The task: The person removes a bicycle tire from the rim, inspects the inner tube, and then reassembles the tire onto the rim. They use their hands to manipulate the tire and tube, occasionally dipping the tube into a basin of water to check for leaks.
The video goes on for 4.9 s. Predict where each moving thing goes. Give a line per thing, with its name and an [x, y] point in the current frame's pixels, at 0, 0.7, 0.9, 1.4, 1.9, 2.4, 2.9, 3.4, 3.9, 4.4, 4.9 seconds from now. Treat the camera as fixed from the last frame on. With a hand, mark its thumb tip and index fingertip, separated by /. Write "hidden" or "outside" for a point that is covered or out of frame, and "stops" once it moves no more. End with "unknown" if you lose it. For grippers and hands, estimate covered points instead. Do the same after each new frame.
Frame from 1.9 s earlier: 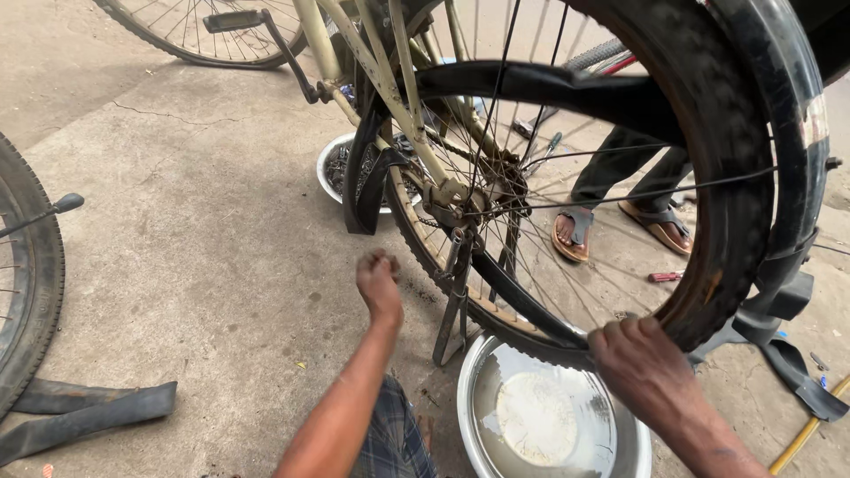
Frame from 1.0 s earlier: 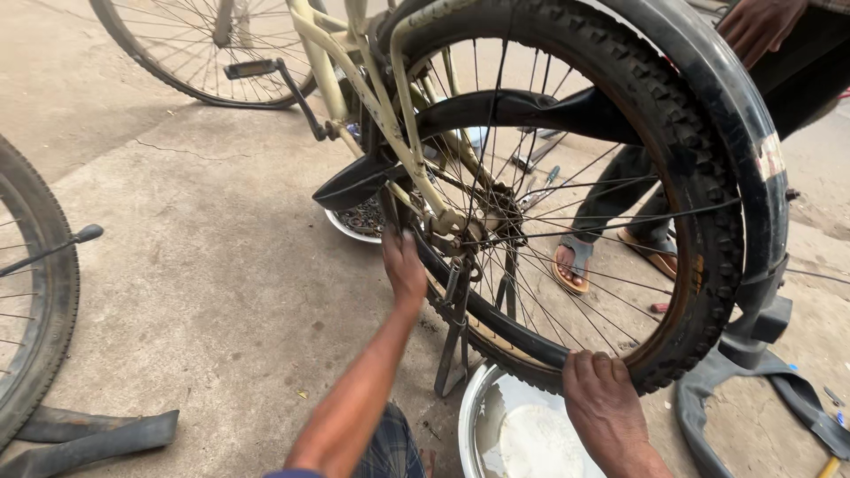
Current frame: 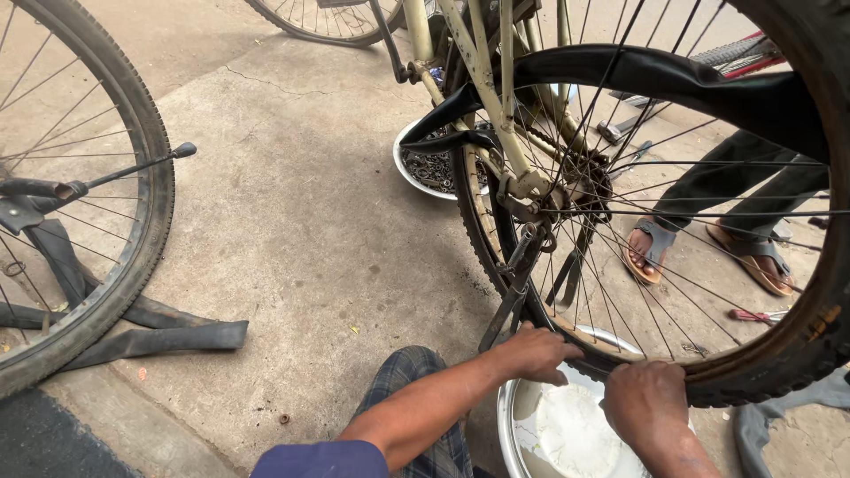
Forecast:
bicycle rear wheel with knobby black tire: [637, 179] [619, 184] [622, 189] [652, 174] [645, 186] [648, 195] [614, 196] [597, 197] [615, 199] [626, 248] [631, 254]
black inner tube: [458, 133] [550, 289] [531, 290] [548, 280] [557, 317] [545, 288] [577, 311] [549, 324] [603, 356] [595, 347] [581, 356]
left hand: [569, 382]/[581, 352] [570, 382]/[590, 347] [558, 376]/[564, 350] [572, 348]/[588, 334] [595, 413]/[600, 371] [596, 401]/[613, 368] [596, 391]/[603, 348] [580, 389]/[587, 366] [577, 365]/[580, 321] [561, 343]/[567, 327] [572, 390]/[571, 360]
right hand: [611, 400]/[634, 390] [655, 379]/[673, 380] [619, 395]/[637, 389] [618, 385]/[615, 368] [661, 387]/[664, 384] [641, 391]/[648, 384] [692, 377]/[706, 375] [616, 388]/[627, 387] [659, 389]/[671, 390] [674, 399]/[685, 401] [662, 398]/[672, 403]

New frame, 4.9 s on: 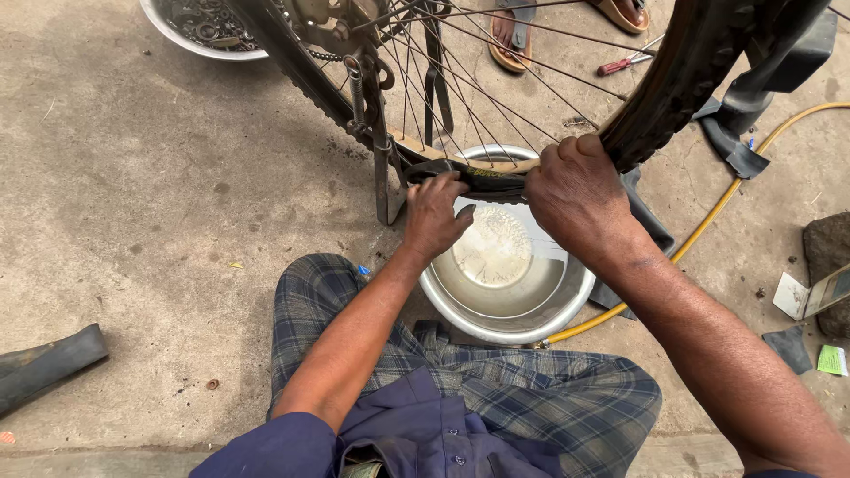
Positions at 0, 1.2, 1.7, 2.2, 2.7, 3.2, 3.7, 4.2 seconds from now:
bicycle rear wheel with knobby black tire: [485, 40] outside outside outside outside outside outside outside
black inner tube: [471, 178] [483, 144] [491, 178] [473, 178] [456, 175] [457, 162] [431, 159] [471, 177]
left hand: [474, 214]/[465, 186] [469, 186]/[432, 130] [456, 204]/[456, 173] [442, 203]/[454, 176] [441, 193]/[445, 172] [474, 202]/[483, 164] [477, 187]/[475, 167] [466, 207]/[464, 166]
right hand: [549, 191]/[559, 191] [591, 140]/[591, 138] [576, 175]/[584, 175] [533, 204]/[551, 190] [478, 210]/[488, 192] [542, 180]/[551, 182] [505, 198]/[508, 185] [512, 189]/[522, 189]

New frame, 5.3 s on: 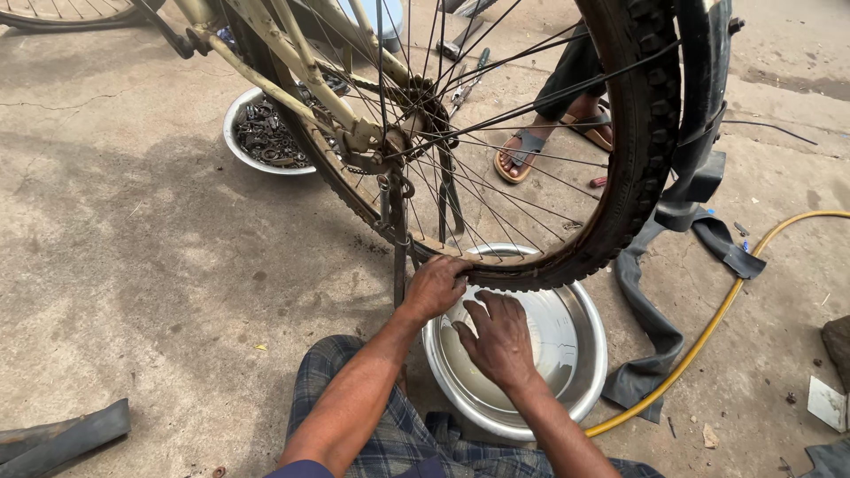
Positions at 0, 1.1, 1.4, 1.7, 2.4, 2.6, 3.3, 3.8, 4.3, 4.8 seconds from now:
left hand: [465, 288]/[466, 262] [629, 192]/[627, 204] [639, 191]/[606, 203] [520, 270]/[514, 249] [528, 283]/[520, 261] [537, 268]/[518, 254] [501, 285]/[502, 244] [505, 281]/[499, 258] [592, 217]/[595, 207] [590, 257]/[586, 217]
right hand: [464, 321]/[482, 294] [581, 245]/[605, 225] [604, 228]/[597, 210] [594, 233]/[590, 219] [584, 235]/[587, 221] [588, 225]/[592, 206] [525, 269]/[534, 262] [531, 272]/[536, 249] [590, 242]/[624, 219] [563, 251]/[595, 236]

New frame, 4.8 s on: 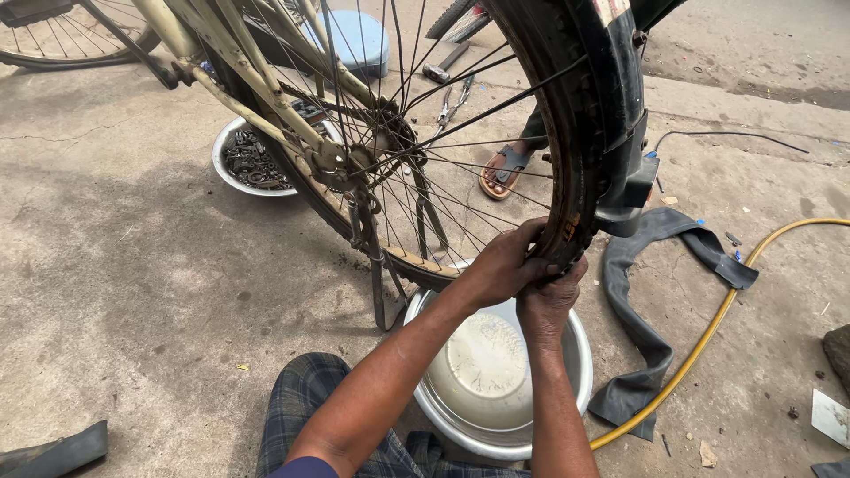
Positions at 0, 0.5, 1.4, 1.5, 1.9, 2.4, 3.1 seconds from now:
bicycle rear wheel with knobby black tire: [414, 135] [415, 137] [415, 133] [415, 133] [412, 138] [418, 203] [418, 203]
left hand: [554, 268]/[550, 229] [515, 278]/[510, 247] [523, 274]/[522, 264] [527, 267]/[527, 259] [476, 301]/[477, 271] [432, 324]/[423, 280] [429, 328]/[417, 287]
right hand: [535, 264]/[565, 248] [527, 268]/[553, 247] [559, 238]/[558, 220] [548, 232]/[571, 216] [498, 277]/[549, 261] [524, 424]/[538, 413] [513, 406]/[522, 402]

